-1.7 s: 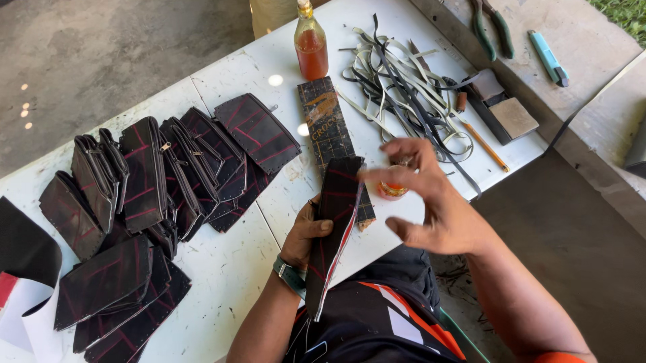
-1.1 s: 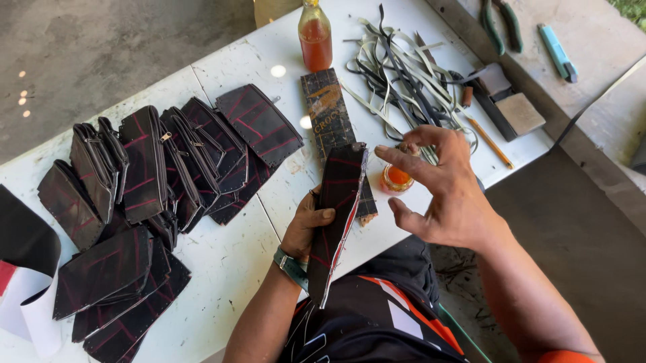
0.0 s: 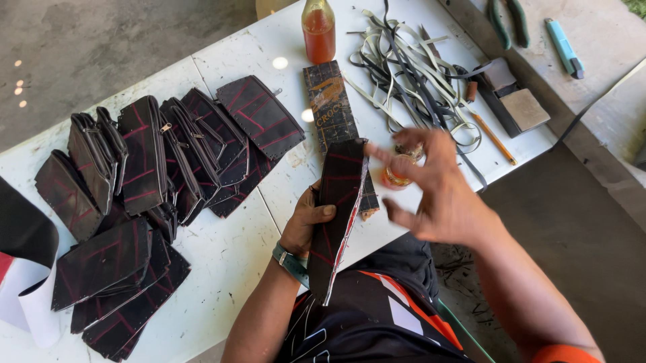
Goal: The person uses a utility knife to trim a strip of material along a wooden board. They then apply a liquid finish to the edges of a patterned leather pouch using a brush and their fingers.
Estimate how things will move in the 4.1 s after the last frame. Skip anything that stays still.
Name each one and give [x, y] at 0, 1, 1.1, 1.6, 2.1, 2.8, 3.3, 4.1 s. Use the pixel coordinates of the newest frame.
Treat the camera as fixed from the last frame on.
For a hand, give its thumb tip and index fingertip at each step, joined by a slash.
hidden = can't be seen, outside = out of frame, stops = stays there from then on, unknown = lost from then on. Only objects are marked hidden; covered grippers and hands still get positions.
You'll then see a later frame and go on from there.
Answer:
black leather pouch with red line pattern: [337, 215] [323, 193] [314, 207] [315, 180] [317, 169] [318, 177] [307, 172] [320, 172]
left hand: [334, 210]/[348, 179] [307, 205]/[315, 166] [303, 208]/[307, 171] [314, 197]/[320, 162] [316, 190]/[323, 159] [318, 197]/[323, 161] [307, 192]/[314, 158] [319, 192]/[325, 157]
right hand: [394, 212]/[374, 155] [405, 207]/[394, 180] [412, 193]/[405, 170] [401, 204]/[398, 179] [377, 285]/[343, 256] [370, 264]/[333, 238] [413, 187]/[410, 169] [377, 267]/[336, 243]

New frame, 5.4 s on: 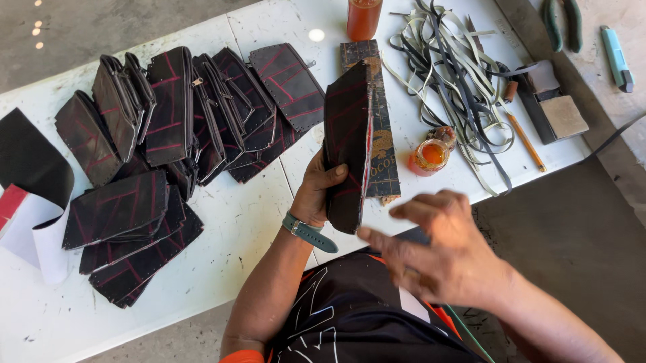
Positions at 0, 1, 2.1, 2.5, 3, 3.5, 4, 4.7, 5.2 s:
black leather pouch with red line pattern: [348, 147] [350, 166] [362, 175] [367, 194] [352, 152] [347, 146] [330, 136] [335, 142] [343, 144]
left hand: [346, 169]/[355, 134] [345, 183]/[355, 145] [352, 194]/[369, 158] [356, 212]/[378, 169] [350, 169]/[360, 140] [345, 165]/[354, 137] [323, 168]/[329, 135] [331, 153]/[341, 146] [341, 154]/[351, 147]
right hand: [392, 258]/[363, 230] [439, 176]/[438, 159] [415, 215]/[384, 179] [431, 182]/[417, 124] [396, 227]/[371, 189] [390, 249]/[368, 225] [447, 177]/[445, 144] [440, 190]/[441, 161] [415, 195]/[413, 130]

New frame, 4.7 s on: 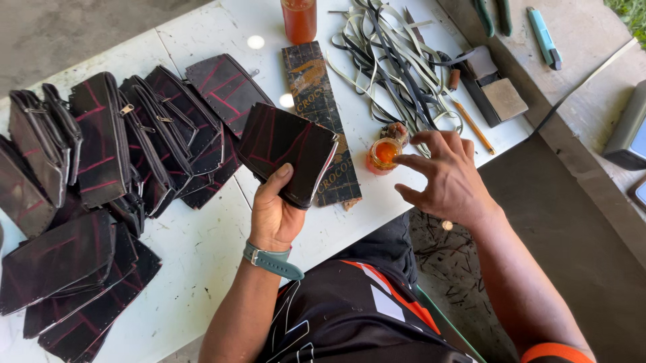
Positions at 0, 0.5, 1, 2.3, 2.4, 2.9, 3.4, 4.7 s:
left hand: [285, 165]/[295, 156] [295, 164]/[305, 157] [282, 159]/[290, 153] [289, 151]/[294, 146] [289, 151]/[294, 147] [291, 155]/[297, 150] [294, 157]/[299, 153] [292, 162]/[297, 159]
right hand: [399, 190]/[397, 161] [370, 203]/[357, 138] [402, 170]/[398, 151] [344, 215]/[318, 188] [340, 214]/[316, 186] [355, 187]/[332, 148] [362, 189]/[351, 129] [395, 174]/[393, 161]

